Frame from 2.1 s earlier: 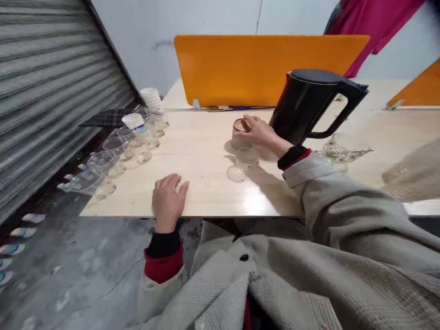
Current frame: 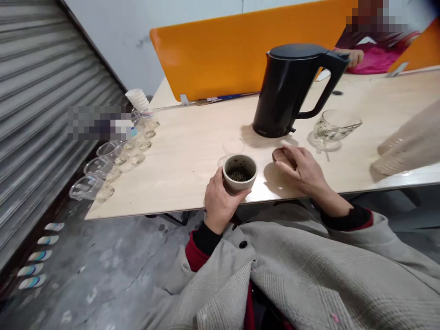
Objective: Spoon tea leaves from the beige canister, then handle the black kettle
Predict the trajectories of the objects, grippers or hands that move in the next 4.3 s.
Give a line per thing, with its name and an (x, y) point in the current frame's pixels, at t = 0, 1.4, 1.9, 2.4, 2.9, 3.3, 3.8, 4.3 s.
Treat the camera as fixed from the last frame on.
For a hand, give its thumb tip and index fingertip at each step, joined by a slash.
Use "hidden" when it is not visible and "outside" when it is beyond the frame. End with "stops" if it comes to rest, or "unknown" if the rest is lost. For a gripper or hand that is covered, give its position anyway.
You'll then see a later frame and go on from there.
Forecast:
long gold spoon: (347, 127) hidden (257, 167) (257, 158) (258, 155) (266, 136) (256, 133) (359, 118)

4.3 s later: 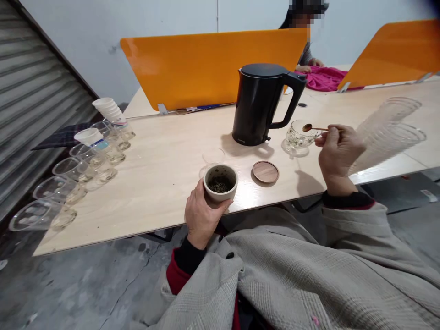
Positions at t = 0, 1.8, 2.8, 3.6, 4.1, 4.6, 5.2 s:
beige tea canister: (220, 185) (219, 185) (219, 185) (222, 185) (220, 190) (217, 193) (227, 132)
round wooden lid: (265, 172) (265, 172) (265, 172) (262, 174) (224, 187) (216, 189) (236, 116)
long gold spoon: (320, 129) hidden (306, 138) (319, 137) stops
left hand: (229, 198)/(204, 177) (227, 197)/(204, 177) (228, 197)/(204, 176) (231, 199)/(206, 178) (236, 201)/(209, 179) (233, 201)/(209, 179) (236, 207)/(222, 191)

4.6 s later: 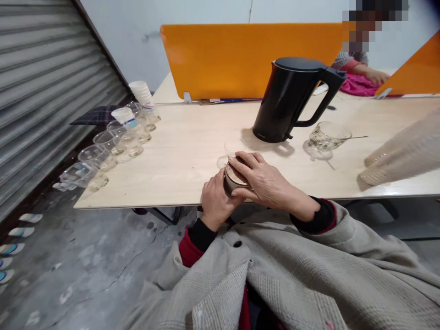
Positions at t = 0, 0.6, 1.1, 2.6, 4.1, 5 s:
beige tea canister: (234, 181) (259, 118) (230, 123) stops
round wooden lid: (238, 172) (271, 103) (232, 112) stops
black electric kettle: (288, 100) (288, 100) (288, 100) (288, 100) (300, 116) (313, 161)
clear plastic cup: (232, 151) (232, 151) (232, 151) (231, 156) (232, 159) (230, 160)
left hand: (247, 191)/(226, 167) (249, 197)/(237, 180) (248, 198)/(238, 182) (225, 172)/(223, 153) (234, 175)/(232, 168) (313, 183)/(280, 162)
right hand: (229, 195)/(223, 161) (255, 120)/(262, 84) (225, 124)/(226, 109) (240, 165)/(233, 147) (341, 102)/(341, 115) (378, 105)/(390, 123)

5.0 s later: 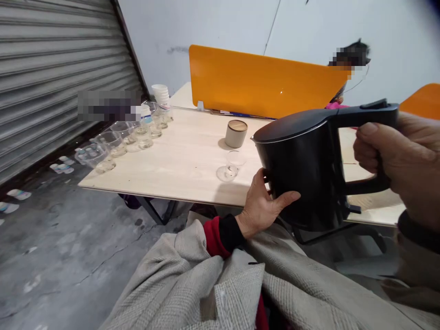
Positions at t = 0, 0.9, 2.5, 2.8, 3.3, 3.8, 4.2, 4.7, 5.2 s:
black electric kettle: (304, 171) (293, 172) (287, 172) (288, 172) (290, 173) (291, 174) (297, 168) (292, 142) (281, 120)
left hand: (302, 192)/(277, 172) (291, 187)/(269, 175) (285, 186)/(267, 176) (286, 186)/(267, 176) (286, 187)/(269, 176) (286, 186)/(268, 176) (294, 187)/(274, 167) (268, 200)/(263, 178) (233, 194)/(233, 180)
right hand: (357, 133)/(365, 148) (314, 124)/(334, 140) (300, 125)/(314, 138) (301, 125)/(314, 138) (303, 126)/(315, 138) (302, 125)/(315, 139) (348, 130)/(359, 145) (342, 124)/(346, 134) (316, 108)/(313, 111)

